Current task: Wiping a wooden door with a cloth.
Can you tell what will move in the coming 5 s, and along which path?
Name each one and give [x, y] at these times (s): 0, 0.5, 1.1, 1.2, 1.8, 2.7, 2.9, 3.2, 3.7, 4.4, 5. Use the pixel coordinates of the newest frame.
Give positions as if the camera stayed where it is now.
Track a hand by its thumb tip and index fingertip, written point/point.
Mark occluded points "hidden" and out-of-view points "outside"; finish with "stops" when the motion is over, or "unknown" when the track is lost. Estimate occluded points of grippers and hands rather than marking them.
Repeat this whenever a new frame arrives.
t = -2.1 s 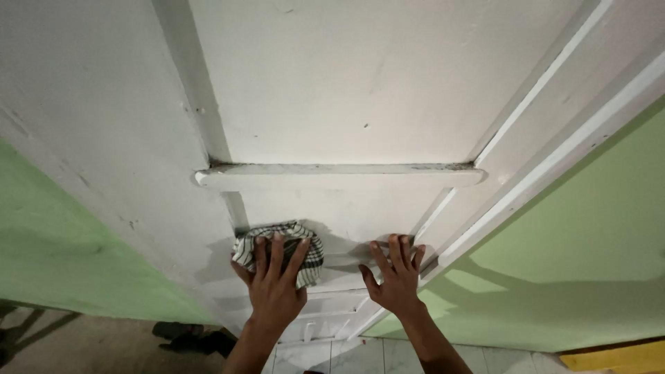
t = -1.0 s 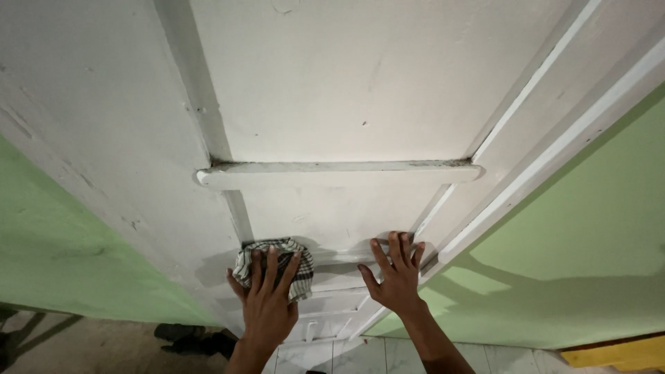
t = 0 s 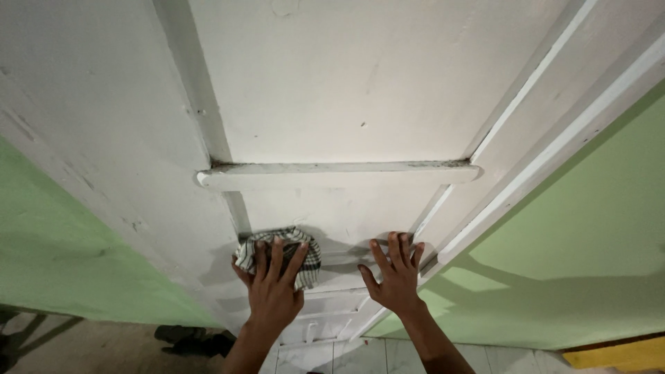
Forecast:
black-and-white checked cloth: [277, 257] [273, 267] [275, 264] [274, 266] [277, 265] [277, 267] [281, 254] [280, 258] [293, 249] [285, 259] [283, 260]
left hand: [291, 286]/[303, 248] [287, 293]/[297, 256] [285, 291]/[298, 254] [285, 292]/[297, 255] [287, 292]/[300, 254] [291, 293]/[300, 258] [297, 282]/[307, 246] [295, 286]/[305, 250] [312, 279]/[318, 241] [302, 285]/[305, 249] [306, 282]/[301, 249]

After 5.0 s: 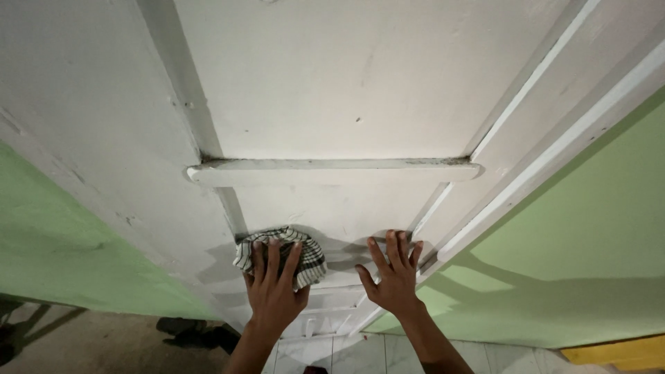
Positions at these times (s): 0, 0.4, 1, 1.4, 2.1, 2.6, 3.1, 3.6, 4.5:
left hand: [304, 278]/[299, 245] [305, 284]/[292, 250] [304, 270]/[298, 244] [298, 273]/[296, 250] [294, 274]/[293, 253] [295, 272]/[296, 248] [308, 265]/[308, 242] [297, 277]/[298, 253] [304, 273]/[303, 252]

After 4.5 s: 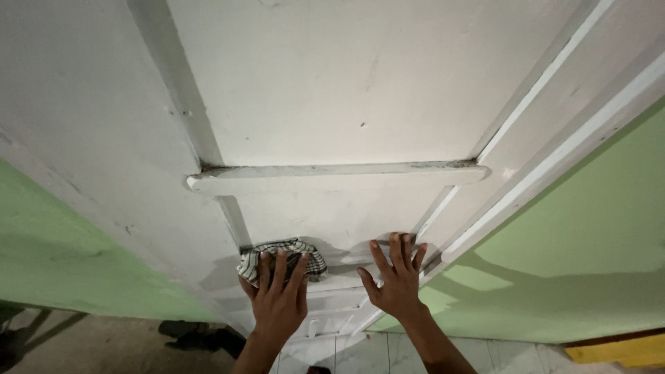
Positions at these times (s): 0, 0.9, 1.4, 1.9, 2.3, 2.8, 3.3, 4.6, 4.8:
black-and-white checked cloth: [282, 261] [281, 255] [273, 264] [275, 254] [277, 258] [278, 259] [292, 242] [280, 251] [282, 252]
left hand: [304, 279]/[303, 257] [303, 272]/[302, 251] [292, 281]/[290, 257] [296, 271]/[295, 250] [300, 274]/[299, 252] [300, 276]/[297, 254] [316, 260]/[316, 238] [305, 267]/[301, 245] [306, 268]/[302, 246]

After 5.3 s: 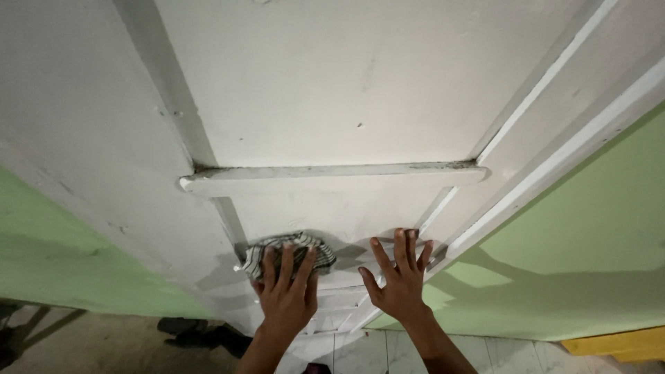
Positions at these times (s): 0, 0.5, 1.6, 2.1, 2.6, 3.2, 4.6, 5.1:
black-and-white checked cloth: [289, 256] [297, 256] [322, 242] [338, 248] [357, 252] [364, 250] [390, 256] [386, 251]
left hand: [314, 272]/[311, 251] [320, 274]/[319, 252] [348, 268]/[349, 237] [313, 276]/[320, 257] [298, 254]/[304, 238] [299, 258]/[303, 240] [298, 260]/[300, 241] [298, 261]/[295, 241]
right hand: [362, 267]/[373, 239] [363, 267]/[376, 238] [356, 265]/[353, 248] [356, 251]/[351, 239] [381, 254]/[374, 240] [353, 261]/[348, 237] [385, 272]/[368, 247] [381, 265]/[366, 240]

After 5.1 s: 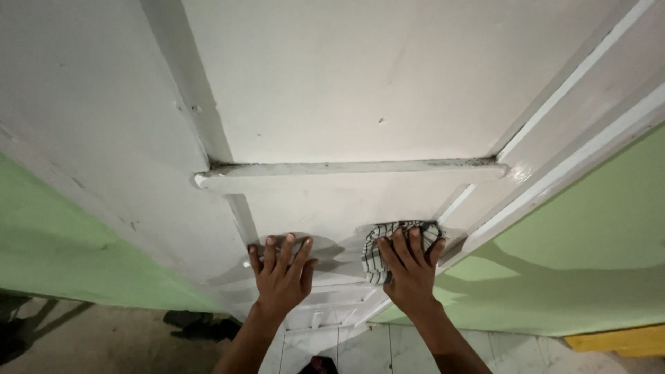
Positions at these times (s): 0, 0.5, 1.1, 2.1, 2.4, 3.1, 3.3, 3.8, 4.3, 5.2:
right hand: [395, 264]/[381, 239] [389, 264]/[379, 238] [386, 265]/[376, 242] [388, 254]/[390, 243] [387, 256]/[389, 244] [389, 261]/[387, 247] [378, 258]/[384, 242] [391, 260]/[383, 243] [391, 271]/[383, 247] [373, 258]/[371, 237]

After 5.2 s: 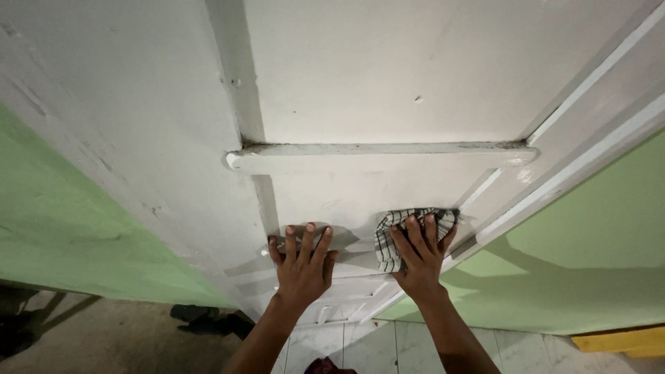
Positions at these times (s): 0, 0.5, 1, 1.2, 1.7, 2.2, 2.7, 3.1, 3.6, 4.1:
right hand: [392, 248]/[391, 227] [388, 267]/[389, 229] [401, 261]/[390, 238] [394, 257]/[382, 230] [403, 256]/[392, 237] [412, 265]/[396, 239] [415, 268]/[399, 239] [408, 262]/[391, 233] [414, 262]/[397, 236] [419, 258]/[401, 233]

